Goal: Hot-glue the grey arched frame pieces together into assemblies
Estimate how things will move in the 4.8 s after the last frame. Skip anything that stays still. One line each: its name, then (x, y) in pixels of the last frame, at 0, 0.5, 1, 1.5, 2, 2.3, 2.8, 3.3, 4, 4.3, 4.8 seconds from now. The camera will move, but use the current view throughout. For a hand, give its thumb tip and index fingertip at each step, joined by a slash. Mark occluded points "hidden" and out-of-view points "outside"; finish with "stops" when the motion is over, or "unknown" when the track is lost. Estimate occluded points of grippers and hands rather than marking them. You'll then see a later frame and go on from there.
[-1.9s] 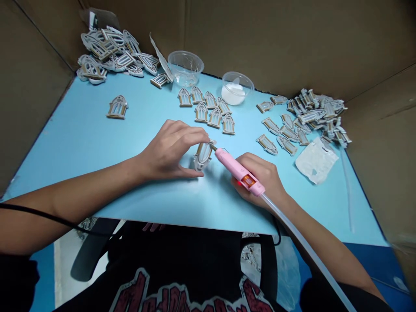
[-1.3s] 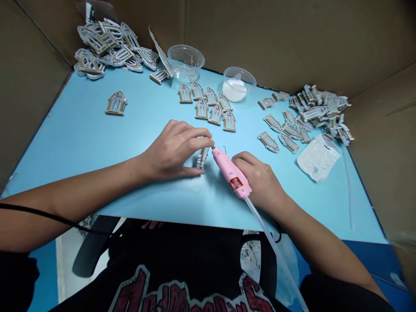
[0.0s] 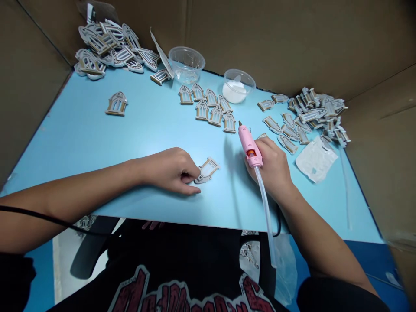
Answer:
pink hot glue gun: (250, 146) (255, 143) (256, 141) (255, 138) (251, 140) (250, 140) (250, 142) (252, 143) (251, 143) (251, 143) (253, 147)
grey arched frame piece: (207, 171) (246, 165) (289, 158) stops
grey arched frame with gold trim: (118, 104) (118, 104) (118, 104) (118, 104) (118, 104) (118, 104) (127, 126) (136, 146) (128, 113) (124, 92) (124, 92)
grey arched frame piece: (185, 95) (185, 95) (185, 95) (185, 95) (163, 111) (151, 128) stops
grey arched frame piece: (197, 93) (197, 93) (197, 93) (197, 93) (180, 106) (172, 122) stops
grey arched frame piece: (211, 98) (211, 98) (211, 98) (204, 104) (197, 111) (192, 128) (188, 122) stops
grey arched frame piece: (225, 105) (225, 105) (225, 105) (217, 113) (210, 119) (204, 136) stops
grey arched frame piece: (229, 123) (229, 123) (229, 123) (228, 122) (208, 145) (201, 166) stops
left hand: (197, 189)/(177, 182) (199, 187)/(218, 154) (201, 166)/(204, 137) (233, 121)/(228, 102) (208, 144)/(209, 122) (200, 155)/(201, 131) (145, 105)/(137, 99) (142, 143)/(136, 126) (137, 113)/(127, 97) (185, 148)/(191, 123) (196, 183)/(204, 161)
right hand: (247, 156)/(248, 157) (251, 155)/(250, 153) (251, 152)/(248, 149) (250, 150)/(248, 147) (248, 151)/(246, 148) (248, 151)/(246, 150) (249, 153)/(245, 151) stops

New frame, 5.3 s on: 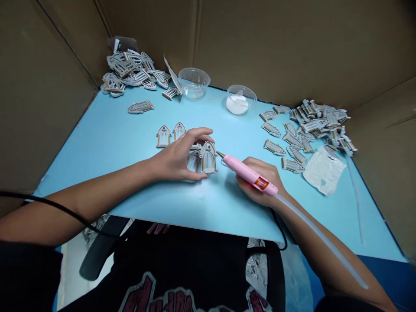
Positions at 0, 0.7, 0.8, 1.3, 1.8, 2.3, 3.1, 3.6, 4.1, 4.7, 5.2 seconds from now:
pink hot glue gun: (249, 175) (244, 180) (244, 181) (243, 182) (245, 181) (243, 182) (243, 184) (245, 183) (243, 181) (241, 184) (242, 184)
left hand: (204, 176)/(214, 134) (207, 181)/(220, 145) (207, 181)/(219, 144) (208, 181)/(219, 146) (209, 181)/(216, 145) stops

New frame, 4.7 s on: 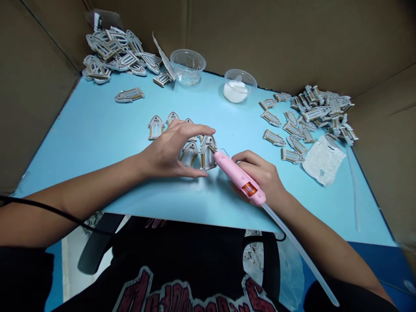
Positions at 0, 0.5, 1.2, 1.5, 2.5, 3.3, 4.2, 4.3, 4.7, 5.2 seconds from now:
pink hot glue gun: (239, 178) (240, 178) (241, 178) (242, 177) (267, 147) (263, 146) (245, 170) (242, 169) (240, 171) (242, 173)
grey arched frame piece: (208, 153) (208, 154) (208, 154) (207, 154) (207, 173) (200, 170) (204, 146) (206, 148) (207, 153) (208, 154)
left hand: (206, 177)/(211, 136) (205, 176)/(212, 134) (204, 176)/(214, 134) (204, 176)/(214, 135) (200, 186)/(213, 155) (195, 185)/(211, 154) (199, 162)/(207, 116) (200, 165)/(212, 121) (202, 169)/(216, 133) (206, 171)/(206, 153)
right hand: (234, 174)/(234, 181) (235, 174)/(234, 181) (236, 173)/(238, 182) (235, 174)/(238, 182) (254, 157)/(248, 155) (253, 156)/(248, 155) (237, 171)/(239, 174) (233, 172)/(237, 176) stops

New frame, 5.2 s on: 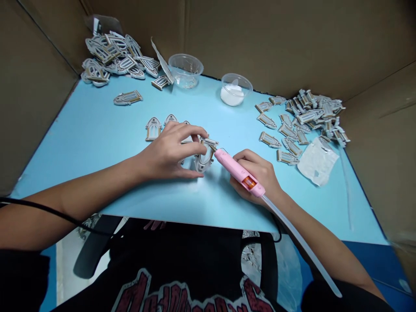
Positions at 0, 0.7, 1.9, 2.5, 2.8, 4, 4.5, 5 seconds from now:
pink hot glue gun: (239, 172) (241, 173) (241, 173) (243, 174) (244, 173) (235, 170) (235, 160) (245, 151)
grey arched frame piece: (206, 154) (207, 154) (207, 153) (208, 153) (207, 153) (204, 151) (204, 152) (203, 183)
left hand: (203, 171)/(203, 153) (205, 171)/(200, 159) (205, 171)/(201, 159) (205, 170)/(201, 158) (205, 169)/(199, 157) (201, 168)/(199, 158) (203, 166)/(205, 152) (195, 189)/(207, 158)
right hand: (230, 172)/(236, 178) (232, 173)/(237, 179) (233, 173)/(239, 180) (232, 173)/(238, 179) (233, 173)/(239, 179) (232, 172)/(232, 174) (239, 167)/(236, 168) (242, 160)/(245, 163)

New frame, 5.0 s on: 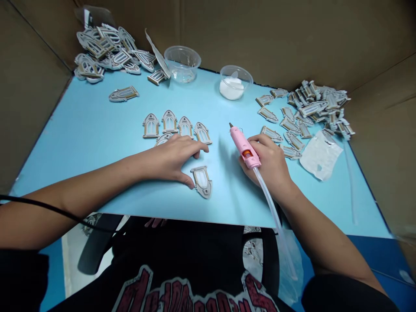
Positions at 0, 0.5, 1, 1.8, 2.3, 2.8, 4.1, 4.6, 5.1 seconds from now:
pink hot glue gun: (244, 147) (245, 145) (245, 147) (245, 147) (244, 146) (247, 145) (245, 158) (239, 175) (240, 177)
grey arched frame piece: (203, 133) (203, 133) (203, 133) (203, 133) (203, 133) (203, 133) (197, 146) (204, 153) (204, 153)
grey arched frame piece: (202, 181) (202, 170) (200, 170) (193, 165) (199, 168) (255, 133) stops
left hand: (194, 187)/(206, 155) (196, 187)/(208, 162) (195, 178)/(207, 162) (191, 181)/(202, 149) (198, 185)/(180, 178) (198, 170)/(205, 147) (195, 163)/(201, 114) (201, 178)/(209, 123) (202, 179)/(210, 125)
right hand: (242, 156)/(245, 159) (242, 156)/(244, 157) (242, 156)/(244, 157) (243, 156)/(244, 157) (241, 157)/(243, 158) (244, 154)/(244, 155) (237, 161)/(241, 166) (234, 169)/(241, 181) (236, 169)/(245, 182)

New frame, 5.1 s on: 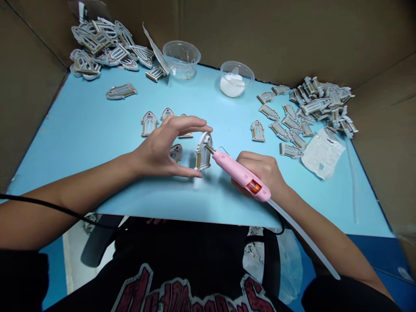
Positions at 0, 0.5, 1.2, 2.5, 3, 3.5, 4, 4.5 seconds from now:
pink hot glue gun: (241, 176) (242, 174) (241, 174) (244, 173) (247, 167) (260, 138) (256, 139) (254, 140)
grey arched frame piece: (203, 152) (204, 150) (204, 150) (203, 148) (203, 149) (199, 162) stops
left hand: (202, 179)/(210, 123) (200, 179)/(204, 124) (201, 179)/(205, 125) (202, 177)/(201, 120) (202, 175)/(205, 123) (197, 179)/(207, 139) (194, 170)/(202, 149) (191, 164)/(204, 152)
right hand: (237, 168)/(246, 181) (237, 169)/(246, 181) (238, 169)/(247, 181) (235, 169)/(234, 175) (238, 166)/(233, 164) (252, 149)/(247, 148) (250, 150)/(246, 147) (249, 150)/(244, 148)

